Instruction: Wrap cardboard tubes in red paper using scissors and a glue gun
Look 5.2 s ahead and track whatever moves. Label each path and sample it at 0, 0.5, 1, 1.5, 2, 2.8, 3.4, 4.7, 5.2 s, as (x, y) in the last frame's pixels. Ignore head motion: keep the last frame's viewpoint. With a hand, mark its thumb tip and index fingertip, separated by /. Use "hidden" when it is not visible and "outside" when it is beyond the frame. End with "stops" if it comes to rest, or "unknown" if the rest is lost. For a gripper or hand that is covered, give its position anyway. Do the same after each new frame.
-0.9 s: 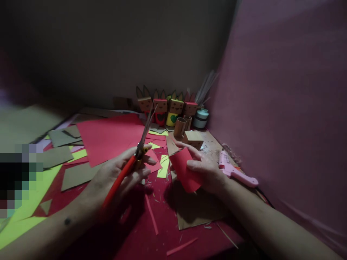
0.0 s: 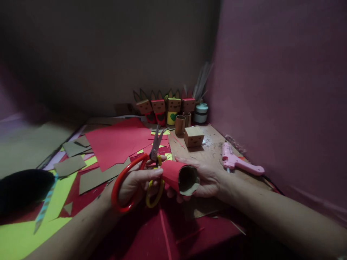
scissors with red and yellow handles: (151, 162) (155, 162) (155, 160) (152, 159) (153, 168) (148, 165) (128, 150) (63, 151) (52, 152)
cardboard tube wrapped in red paper: (179, 177) (177, 161) (183, 161) (184, 164) (188, 167) (183, 177) (197, 145) (198, 143) (198, 143)
left hand: (167, 169)/(173, 173) (164, 169)/(163, 172) (164, 171)/(167, 176) (162, 172)/(164, 178) (147, 177)/(159, 168) (155, 177)/(154, 155) (146, 158)/(143, 147) (94, 154)/(86, 150) (89, 150)/(84, 146)
right hand: (172, 160)/(162, 177) (169, 184)/(172, 144) (170, 184)/(176, 166) (172, 182)/(173, 161) (180, 178)/(178, 163) (180, 204)/(165, 178) (195, 146)/(198, 129) (189, 155)/(192, 158) (189, 159)/(191, 169)

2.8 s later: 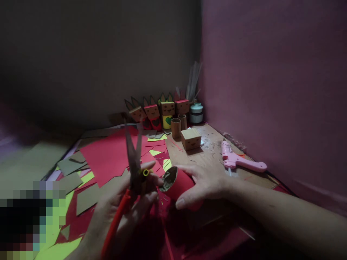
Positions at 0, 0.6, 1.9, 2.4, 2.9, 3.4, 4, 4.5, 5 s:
scissors with red and yellow handles: (134, 186) (113, 171) (54, 173) (43, 176) (54, 176) stops
cardboard tube wrapped in red paper: (181, 186) (195, 149) (196, 146) stops
large red paper sheet: (108, 155) (108, 155) (108, 155) (108, 155) (108, 155) (115, 151) (93, 134) (35, 114) (102, 166)
left hand: (153, 190)/(150, 166) (141, 170)/(138, 157) (90, 169)/(82, 166) (86, 166)/(80, 162) (85, 148)/(82, 145) (96, 145)/(94, 143) (66, 127)/(59, 124) outside (67, 161)/(65, 165)
right hand: (179, 218)/(163, 190) (193, 150)/(194, 131) (186, 161)/(190, 164) (187, 166)/(190, 176) (185, 166)/(187, 172) (183, 166)/(185, 176) (182, 168)/(184, 178) (183, 167)/(181, 170) (182, 167)/(185, 175)

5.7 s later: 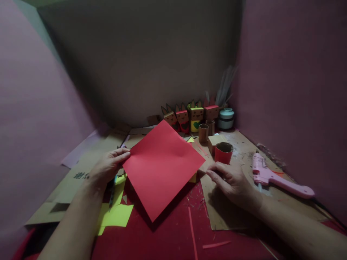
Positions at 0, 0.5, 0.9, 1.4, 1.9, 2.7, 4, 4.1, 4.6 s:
large red paper sheet: (162, 166) (163, 183) (169, 184) (171, 184) (171, 180) (165, 172) (162, 168) stops
bare brown cardboard tube: (203, 134) (203, 134) (203, 134) (203, 134) (203, 134) (203, 134) (192, 155) (192, 156) (188, 167)
left hand: (135, 154)/(133, 155) (140, 159)/(138, 161) (143, 159)/(143, 159) (143, 159)/(142, 159) (130, 145)/(143, 152) (151, 163)/(151, 162) (151, 161)/(151, 158) stops
right hand: (209, 172)/(207, 178) (208, 169)/(205, 163) (203, 180)/(202, 182) (205, 176)/(208, 183) (204, 175)/(205, 180) (214, 165)/(210, 161) (197, 161)/(199, 159) (198, 163)/(199, 162) (193, 172)/(198, 172)

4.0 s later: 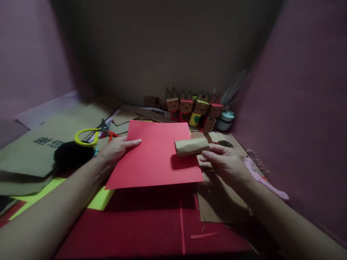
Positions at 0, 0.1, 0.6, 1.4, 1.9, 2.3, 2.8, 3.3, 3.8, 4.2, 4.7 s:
large red paper sheet: (157, 153) (156, 153) (155, 151) (157, 148) (159, 151) (160, 148) (165, 137) (170, 126) (165, 120) (174, 124) (169, 140)
bare brown cardboard tube: (191, 147) (191, 148) (185, 158) (187, 158) (187, 160) (187, 158) (193, 152) (187, 152) (188, 151) (190, 151) (191, 151)
right hand: (201, 153)/(201, 152) (200, 155)/(199, 154) (194, 163)/(198, 164) (197, 165)/(194, 161) (194, 167)/(191, 164) (195, 165)/(191, 162) (201, 159)/(197, 158) (196, 162)/(192, 157) (197, 159)/(192, 151) (198, 160)/(194, 149) (199, 160)/(197, 155)

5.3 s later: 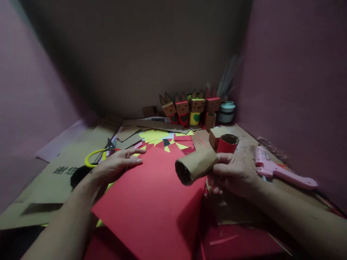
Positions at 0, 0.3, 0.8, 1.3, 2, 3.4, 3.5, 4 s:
large red paper sheet: (155, 196) (159, 174) (167, 173) (168, 174) (164, 169) (155, 145) (149, 136) (162, 137)
bare brown cardboard tube: (196, 165) (198, 152) (196, 155) (197, 154) (198, 153) (198, 150) (198, 149) (195, 148)
left hand: (145, 161)/(148, 154) (144, 151)/(144, 147) (144, 151)/(144, 153) (152, 161)/(151, 156) (149, 160)/(151, 150) (140, 149)/(138, 144) (140, 149)/(140, 145) (167, 157)/(166, 155)
right hand: (212, 168)/(207, 171) (208, 156)/(211, 161) (204, 158)/(209, 163) (206, 158)/(211, 161) (206, 157)/(211, 161) (206, 155)/(210, 159) (206, 155)/(209, 158) (205, 155)/(204, 152)

